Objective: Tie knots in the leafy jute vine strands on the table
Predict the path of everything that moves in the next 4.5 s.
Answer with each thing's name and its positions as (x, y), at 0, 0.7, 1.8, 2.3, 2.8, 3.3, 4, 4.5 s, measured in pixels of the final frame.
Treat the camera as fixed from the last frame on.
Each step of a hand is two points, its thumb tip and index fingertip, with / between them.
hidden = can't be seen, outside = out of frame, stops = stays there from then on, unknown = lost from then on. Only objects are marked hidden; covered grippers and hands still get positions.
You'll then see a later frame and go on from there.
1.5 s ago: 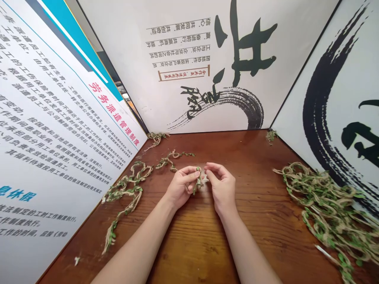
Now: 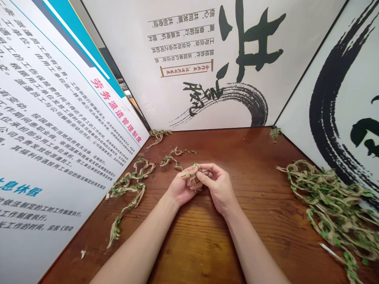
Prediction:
leafy jute vine strand: (194, 177) (196, 176) (201, 175) (203, 174) (197, 173) (201, 175) (204, 173) (206, 173)
left hand: (200, 168)/(193, 174) (200, 175)/(194, 174) (205, 171)/(204, 172) (206, 170)/(199, 172) (207, 171)/(200, 171) (207, 174)/(204, 172) (209, 174)/(204, 175) (208, 175)/(203, 177)
right hand: (196, 173)/(198, 168) (198, 169)/(201, 174) (203, 167)/(206, 171) (206, 168)/(207, 176) (202, 171)/(204, 170) (206, 168)/(207, 170) (209, 168)/(213, 161) (209, 168)/(214, 162)

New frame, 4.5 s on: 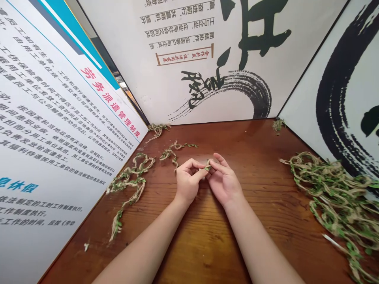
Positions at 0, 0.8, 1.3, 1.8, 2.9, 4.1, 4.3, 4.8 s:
leafy jute vine strand: (207, 166) (212, 165) (214, 165) (207, 157) (211, 160) (211, 163) (214, 163) (207, 163)
left hand: (209, 169)/(204, 170) (210, 170)/(210, 163) (213, 168)/(215, 168) (208, 162)/(208, 159) (212, 166)/(214, 160) (205, 167)/(208, 174) (211, 169)/(214, 174) (209, 166)/(211, 165)
right hand: (209, 161)/(215, 155) (217, 158)/(223, 156) (221, 157)/(227, 156) (225, 157)/(230, 156) (213, 155)/(215, 159) (219, 160)/(216, 156) (220, 160)/(217, 156) (208, 161)/(207, 159)

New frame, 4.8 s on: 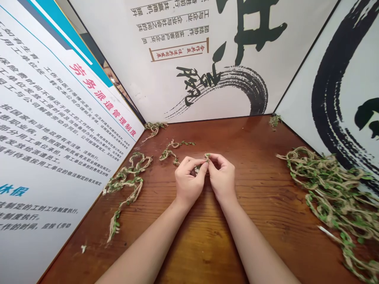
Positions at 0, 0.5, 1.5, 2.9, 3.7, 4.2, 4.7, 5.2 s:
leafy jute vine strand: (204, 160) (200, 161) (192, 160) (198, 158) (198, 160) (200, 164) stops
left hand: (207, 163)/(208, 163) (204, 164)/(199, 161) (198, 164)/(196, 162) (206, 160)/(200, 158) (204, 163)/(196, 162) (207, 165)/(199, 162) (205, 165)/(198, 162) (203, 166)/(199, 162)
right hand: (205, 159)/(204, 156) (202, 163)/(203, 153) (198, 162)/(198, 161) (200, 159)/(200, 160) (202, 160)/(202, 162) (207, 160)/(206, 162) stops

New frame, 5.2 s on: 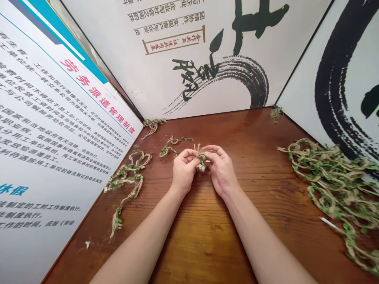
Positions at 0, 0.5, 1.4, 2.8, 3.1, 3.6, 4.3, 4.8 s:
leafy jute vine strand: (201, 159) (203, 158) (205, 158) (199, 153) (200, 154) (204, 152) (206, 151) (210, 154)
left hand: (202, 161)/(198, 157) (204, 158)/(198, 156) (206, 158)/(200, 158) (201, 157)/(194, 156) (203, 157)/(196, 156) (206, 157)/(202, 154) (208, 157)/(206, 158) (209, 159)/(206, 155)
right hand: (204, 153)/(207, 149) (207, 154)/(211, 146) (210, 155)/(218, 147) (206, 151)/(205, 150) (203, 152)/(203, 153) (206, 149)/(207, 152) (206, 150)/(210, 154) (214, 145)/(216, 150)

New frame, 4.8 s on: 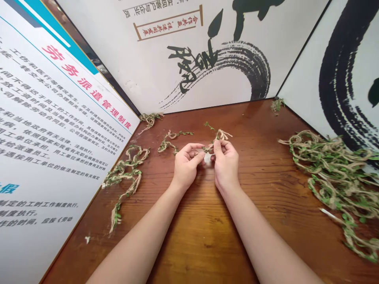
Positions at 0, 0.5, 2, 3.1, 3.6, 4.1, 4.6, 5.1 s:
leafy jute vine strand: (208, 148) (213, 149) (203, 149) (201, 147) (199, 146) (201, 147) (199, 149) (198, 153)
left hand: (208, 152)/(205, 149) (207, 154)/(207, 154) (201, 151)/(203, 145) (197, 145)/(197, 148) (201, 147)/(196, 144) (202, 149)/(200, 148) (199, 146)/(195, 146) (199, 149)/(194, 145)
right hand: (213, 138)/(215, 144) (225, 136)/(227, 142) (199, 151)/(197, 152) (200, 147)/(206, 146) (198, 149)/(196, 149) (202, 146)/(200, 150) (205, 149)/(203, 143) (194, 151)/(194, 148)

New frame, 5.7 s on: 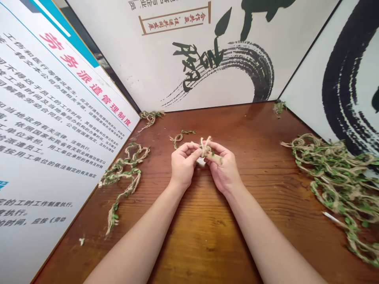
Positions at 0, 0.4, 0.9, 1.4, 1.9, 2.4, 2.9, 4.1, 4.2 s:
leafy jute vine strand: (205, 151) (205, 152) (203, 146) (203, 148) (204, 150) (207, 146) (207, 146) (212, 147) (212, 148)
left hand: (205, 150)/(200, 150) (206, 150)/(200, 150) (204, 148)/(197, 147) (205, 147)/(199, 147) (200, 151)/(197, 148) (209, 150)/(207, 146) (210, 149)/(205, 143) (211, 148)/(211, 146) (209, 149)/(209, 147)
right hand: (202, 151)/(204, 143) (205, 152)/(204, 147) (204, 149)/(204, 148) (204, 148)/(207, 149) (209, 143)/(210, 148) (207, 145)/(213, 147) (207, 146)/(214, 141) (213, 143)/(220, 139) (215, 143)/(222, 138)

